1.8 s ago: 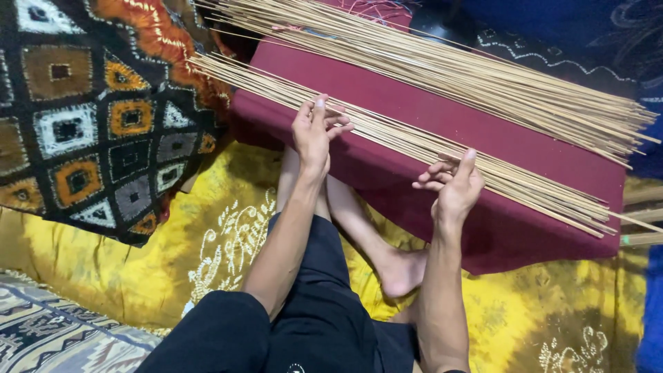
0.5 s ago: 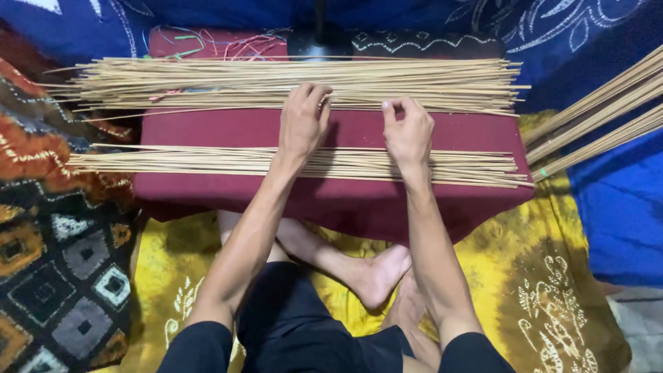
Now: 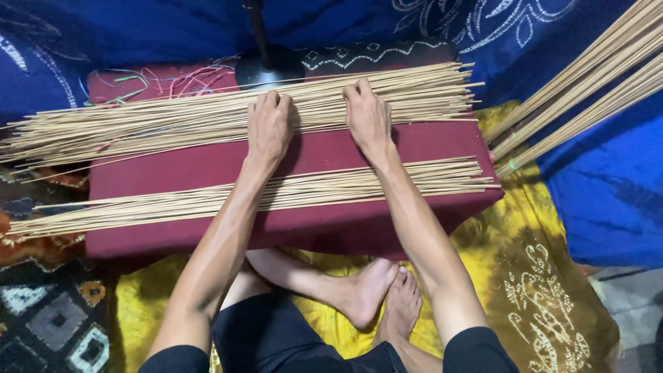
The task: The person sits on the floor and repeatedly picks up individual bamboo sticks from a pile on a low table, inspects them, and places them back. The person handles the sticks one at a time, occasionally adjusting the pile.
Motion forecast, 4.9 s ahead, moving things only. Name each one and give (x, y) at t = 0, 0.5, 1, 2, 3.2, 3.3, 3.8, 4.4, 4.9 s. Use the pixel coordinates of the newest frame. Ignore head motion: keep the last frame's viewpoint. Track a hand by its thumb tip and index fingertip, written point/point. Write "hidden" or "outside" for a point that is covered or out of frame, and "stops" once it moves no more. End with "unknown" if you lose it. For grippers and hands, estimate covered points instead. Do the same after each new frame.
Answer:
thin bamboo stick: hidden (297, 86) (281, 100) (353, 139) (257, 190) (281, 191) (363, 191) (397, 188) (410, 179)
left hand: (290, 107)/(286, 108) (279, 99)/(278, 95) (262, 103)/(261, 97) (211, 152)/(207, 136) (233, 182)/(220, 174) (256, 187)/(247, 179) (240, 192)/(238, 175) (217, 201)/(222, 180) (237, 209)/(225, 188)
right hand: (349, 101)/(344, 98) (367, 80)/(364, 73) (370, 97)/(366, 92) (464, 135)/(462, 125) (352, 170)/(376, 161) (340, 172)/(374, 160) (327, 177)/(370, 162) (307, 185)/(348, 164) (313, 188)/(338, 168)

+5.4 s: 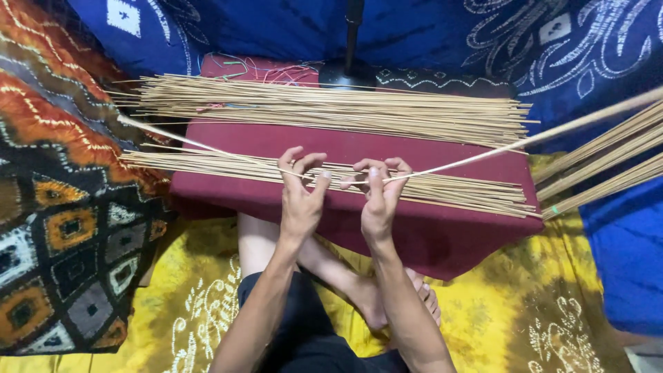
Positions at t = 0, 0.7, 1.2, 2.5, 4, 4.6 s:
thin bamboo stick: (383, 180) (207, 145) (204, 143) (197, 129) (389, 183) (422, 183)
left hand: (328, 175)/(300, 148) (314, 164)/(281, 143) (324, 170)/(295, 150) (321, 152)/(331, 138) (325, 159)/(345, 149) (311, 152)/(325, 137)
right hand: (376, 170)/(388, 163) (384, 174)/(398, 168) (386, 179)/(397, 174) (427, 180)/(408, 176) (418, 174)/(416, 170) (398, 167)/(424, 159)

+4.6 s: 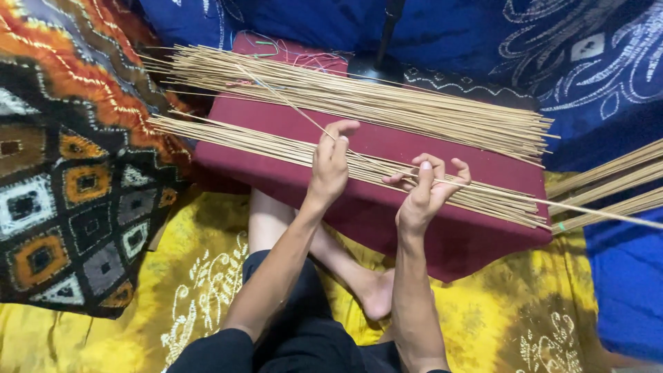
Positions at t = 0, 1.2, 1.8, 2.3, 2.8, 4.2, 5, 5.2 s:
thin bamboo stick: (451, 182) (406, 168) (359, 162) (343, 160) (339, 157) hidden hidden hidden
thin bamboo stick: hidden hidden hidden hidden hidden hidden (376, 110) (410, 132)
left hand: (343, 137)/(359, 124) (325, 141)/(342, 145) (299, 143)/(309, 146) (300, 143)/(309, 156) (309, 142)/(316, 163) (369, 124)/(371, 123) (352, 97)/(357, 106) (328, 103)/(337, 104)
right hand: (428, 164)/(456, 159) (428, 163)/(413, 156) (420, 169)/(399, 172) (400, 168)/(379, 176) (395, 167)/(374, 175) (415, 132)/(412, 131) (430, 126)/(426, 121) (452, 142)/(451, 132)

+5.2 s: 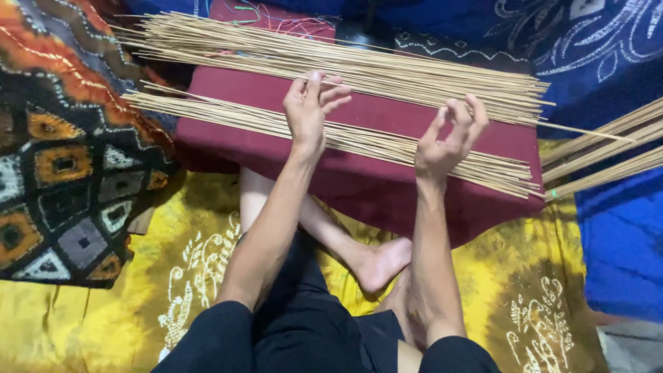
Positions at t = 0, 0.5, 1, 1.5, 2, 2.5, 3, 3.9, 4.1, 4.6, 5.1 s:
thin bamboo stick: (404, 102) (382, 135) (471, 154) (470, 147) (475, 133) (480, 125) (430, 135) (332, 151) (318, 153) (298, 152) (272, 143)
left hand: (315, 73)/(325, 74) (300, 123)/(296, 113) (295, 128)/(285, 105) (288, 125)/(281, 100) (295, 128)/(298, 104) (312, 134)/(318, 115) (287, 134)/(291, 122) (289, 141)/(282, 118) (306, 143)/(293, 116) (310, 147)/(293, 119) (300, 143)/(289, 122)
right hand: (448, 110)/(447, 100) (395, 124)/(418, 110) (371, 135)/(407, 124) (372, 137)/(410, 122) (365, 141)/(405, 124) (383, 134)/(406, 121) (390, 133)/(397, 130) (393, 137)/(404, 126) (384, 135)/(391, 124) (390, 137)/(390, 128) (400, 135)/(387, 125)

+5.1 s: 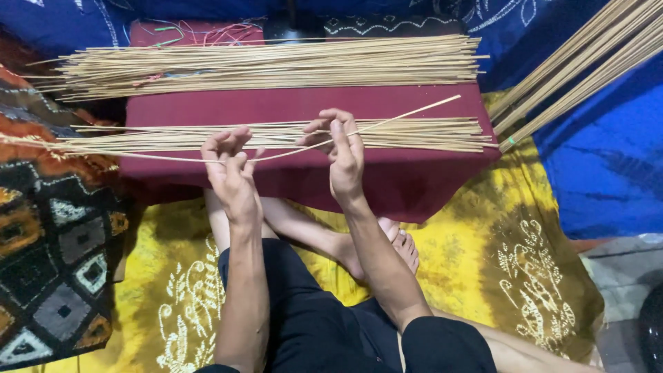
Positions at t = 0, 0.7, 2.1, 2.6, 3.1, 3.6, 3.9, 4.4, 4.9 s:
thin bamboo stick: (212, 161) (159, 155) (252, 140) (326, 142) (413, 124) (421, 111) (405, 111) (317, 131) (276, 135)
left hand: (243, 153)/(226, 135) (228, 142)/(210, 127) (270, 133)/(274, 126) (246, 137)/(252, 130) (232, 142)/(251, 125) (237, 144)/(249, 124) (186, 143)/(196, 127) (116, 148)/(127, 134) (184, 128)/(188, 120)
right hand: (338, 122)/(325, 115) (346, 125)/(337, 116) (367, 117)/(377, 103) (358, 121)/(393, 104) (344, 128)/(385, 108) (341, 129)/(377, 107) (383, 118)/(390, 113) (401, 119)/(391, 122) (357, 132)/(345, 129)

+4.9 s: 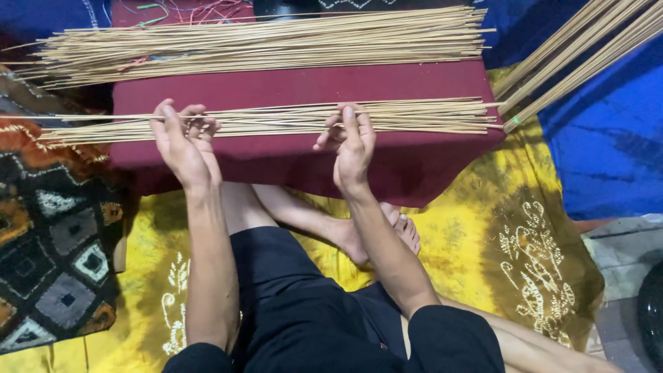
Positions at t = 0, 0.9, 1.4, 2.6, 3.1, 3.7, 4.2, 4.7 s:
thin bamboo stick: hidden hidden hidden (280, 56) (334, 107) (416, 124) (427, 123) (434, 128)
left hand: (164, 110)/(169, 101) (252, 115)/(263, 134) (300, 56)/(298, 51) (295, 46)/(293, 37) (192, 113)/(112, 123) (272, 141)/(266, 134) (244, 151)/(227, 131) (265, 151)/(238, 133)
right hand: (351, 110)/(339, 108) (333, 117)/(318, 128) (353, 55)/(351, 52) (359, 49)/(368, 42) (447, 96)/(479, 82) (324, 132)/(321, 100) (317, 137)/(313, 109) (319, 141)/(310, 117)

